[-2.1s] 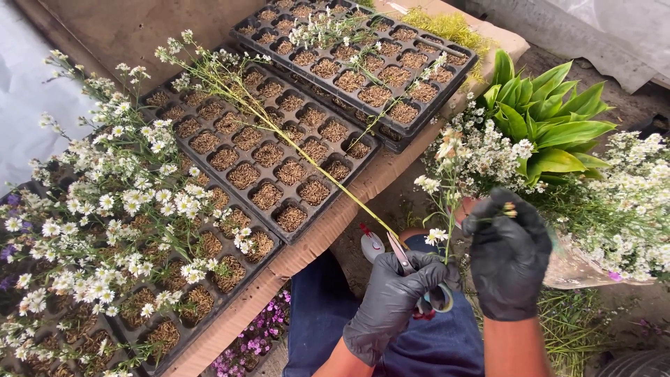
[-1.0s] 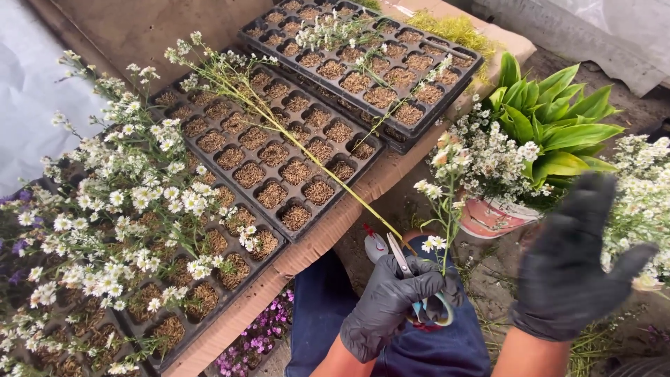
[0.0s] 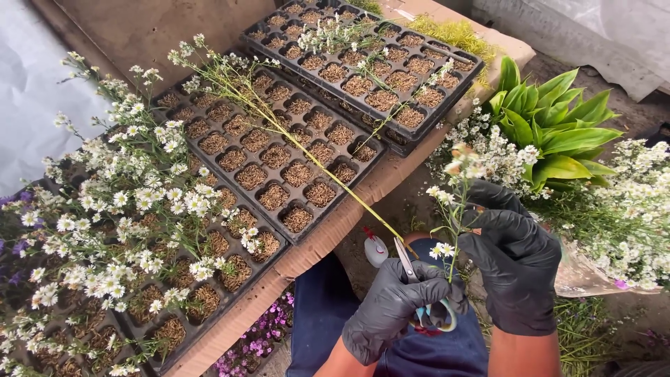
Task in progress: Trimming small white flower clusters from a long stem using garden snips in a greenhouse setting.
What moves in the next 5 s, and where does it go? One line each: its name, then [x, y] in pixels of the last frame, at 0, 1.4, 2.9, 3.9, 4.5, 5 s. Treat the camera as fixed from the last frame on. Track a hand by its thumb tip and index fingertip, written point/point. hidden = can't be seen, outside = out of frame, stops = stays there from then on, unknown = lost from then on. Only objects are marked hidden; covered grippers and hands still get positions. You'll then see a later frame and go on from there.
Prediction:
garden snips with teal handles: [416, 283] [417, 283] [398, 263] [382, 254] [371, 252] [364, 245]
short white aster sprig: [459, 207] [459, 205] [437, 191] [475, 112] [386, 65] [358, 80]
left hand: [455, 283]/[453, 301] [455, 280]/[458, 298] [432, 252]/[434, 256] [412, 245]/[415, 236] [399, 240]/[403, 235] [390, 232]/[394, 229]
right hand: [464, 237]/[476, 224] [481, 262]/[484, 251] [463, 247]/[464, 236] [456, 166]/[456, 165] [425, 43]/[438, 51] [353, 76]/[357, 80]

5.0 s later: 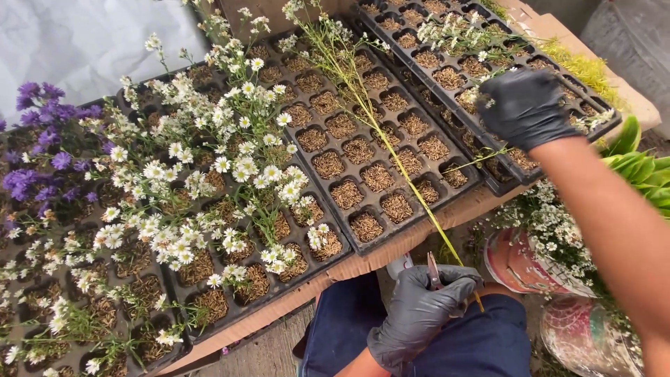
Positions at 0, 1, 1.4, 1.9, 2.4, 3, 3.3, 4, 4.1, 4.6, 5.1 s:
garden snips with teal handles: [435, 281] [431, 286] [444, 289] [491, 305] [521, 295] [510, 286] [516, 289] [507, 290] [508, 294] [498, 291] [495, 287]
long branching flower stem: [389, 147] [437, 131] [531, 181] [619, 255] [628, 249] [617, 227] [636, 228] [623, 225] [628, 227] [610, 221] [600, 221]
short white aster sprig: [476, 94] [490, 96] stops
small wilted flower sprig: hidden hidden hidden hidden hidden hidden hidden [639, 286] [642, 290] [605, 323] [605, 339]
left hand: [474, 279]/[476, 275] [469, 283]/[475, 280] [480, 287]/[486, 285] [541, 313]/[542, 300] [589, 317]/[587, 299] [562, 302]/[558, 290] [574, 307]/[574, 297] [569, 307]/[564, 293] [573, 309]/[567, 303] [555, 304]/[544, 303] [556, 300]/[553, 291]
right hand: [480, 91]/[480, 96] [442, 133]/[437, 143] [538, 214]/[519, 210] [576, 311]/[579, 304] [565, 314]/[577, 302] [558, 315]/[570, 298] [602, 310]/[624, 307] [597, 291]/[612, 293] [596, 294]/[613, 292] [594, 300]/[583, 296] [606, 315]/[612, 317]

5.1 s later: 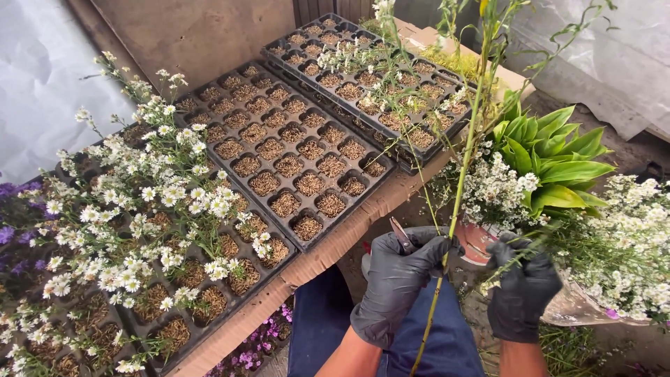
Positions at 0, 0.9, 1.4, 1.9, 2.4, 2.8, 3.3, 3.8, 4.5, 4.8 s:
long branching flower stem: [465, 170] [475, 173] [474, 169] [479, 170] [490, 172] [491, 166] [480, 167] stops
thin white flower sprig: hidden hidden hidden hidden hidden hidden hidden hidden [567, 144] [584, 162]
right hand: [504, 245]/[506, 244] [506, 278]/[513, 268] [422, 295]/[433, 280] [420, 288]/[427, 273] [424, 289]/[433, 273] [424, 286]/[435, 269] [421, 283]/[428, 266] [420, 284]/[426, 273] [460, 237]/[464, 222] [457, 243]/[460, 230]

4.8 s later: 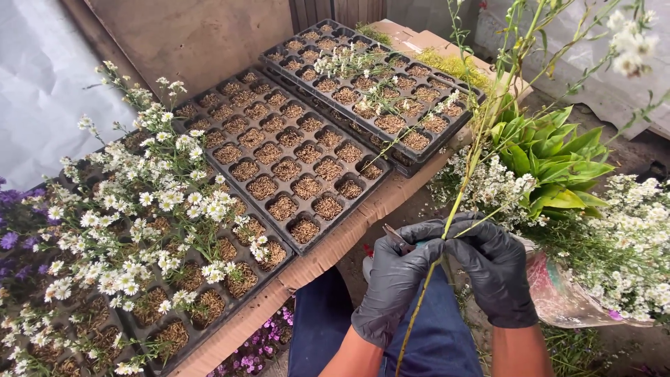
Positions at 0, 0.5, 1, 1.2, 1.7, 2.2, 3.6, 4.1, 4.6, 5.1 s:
garden snips with teal handles: [404, 244] [406, 246] [400, 246] [398, 245] [384, 242] [368, 244] [374, 243] stops
long branching flower stem: [470, 170] [475, 173] [467, 175] [460, 173] [433, 175] [409, 171] [420, 170] [415, 167] [426, 169] [417, 172]
thin white flower sprig: [576, 162] [573, 270] [557, 294] [561, 301] [502, 139] [466, 96] hidden hidden hidden hidden
thin white flower sprig: hidden hidden hidden hidden hidden hidden hidden [515, 73] [485, 176] [490, 189]
left hand: [445, 238]/[441, 229] [448, 246]/[446, 236] [440, 244]/[439, 236] [436, 241]/[436, 233] [421, 236]/[419, 229] [404, 235]/[404, 230] [411, 234]/[410, 228] [405, 233]/[409, 230] stops
right hand: [452, 245]/[455, 232] [455, 251]/[451, 247] [452, 256]/[447, 255] [462, 261]/[459, 260] [486, 189]/[484, 189] [471, 136]/[475, 140] [454, 154]/[454, 144] [422, 169]/[429, 151] [435, 169]/[438, 168] [438, 179]/[439, 186]

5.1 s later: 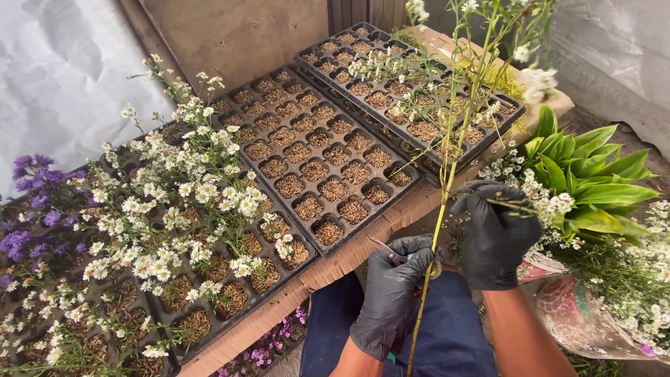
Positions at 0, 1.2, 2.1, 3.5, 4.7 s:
thin white flower sprig: [529, 207] [492, 100] hidden hidden hidden
thin white flower sprig: hidden hidden hidden [557, 231] [493, 106]
right hand: [472, 192]/[473, 200] [503, 109]/[512, 118] [445, 208]/[452, 193] [454, 212]/[454, 220] [503, 138]/[511, 134]

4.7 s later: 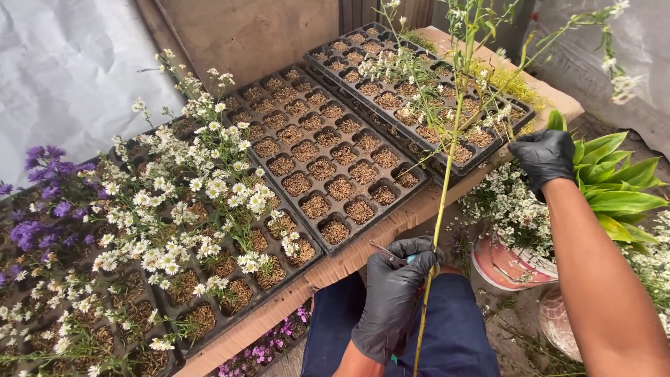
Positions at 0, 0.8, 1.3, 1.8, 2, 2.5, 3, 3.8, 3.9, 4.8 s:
garden snips with teal handles: [398, 259] [402, 262] [406, 267] [415, 271] [416, 271] [404, 264] [410, 266] stops
long branching flower stem: [446, 183] [455, 184] [451, 189] [463, 186] [464, 184] [449, 181] [460, 179] [462, 182] [464, 181] [467, 177]
thin white flower sprig: hidden hidden [482, 113] [522, 127] [571, 153] [609, 123] [502, 100] hidden hidden hidden
thin white flower sprig: hidden hidden hidden hidden hidden hidden hidden [554, 48] [571, 43] [591, 54]
left hand: [436, 253]/[432, 247] [442, 255]/[439, 252] [445, 257]/[438, 249] [455, 263]/[448, 252] [456, 265]/[451, 256] [442, 258]/[437, 247] [450, 257]/[446, 249] [448, 262]/[446, 255] stops
right hand: [509, 142]/[518, 139] [470, 162]/[474, 166] [448, 157]/[455, 151] [470, 158]/[478, 163] [471, 164]/[473, 164] [539, 168]/[546, 168] [546, 124]/[544, 123] [511, 161]/[511, 152] [492, 157]/[493, 136] [481, 138]/[496, 121]

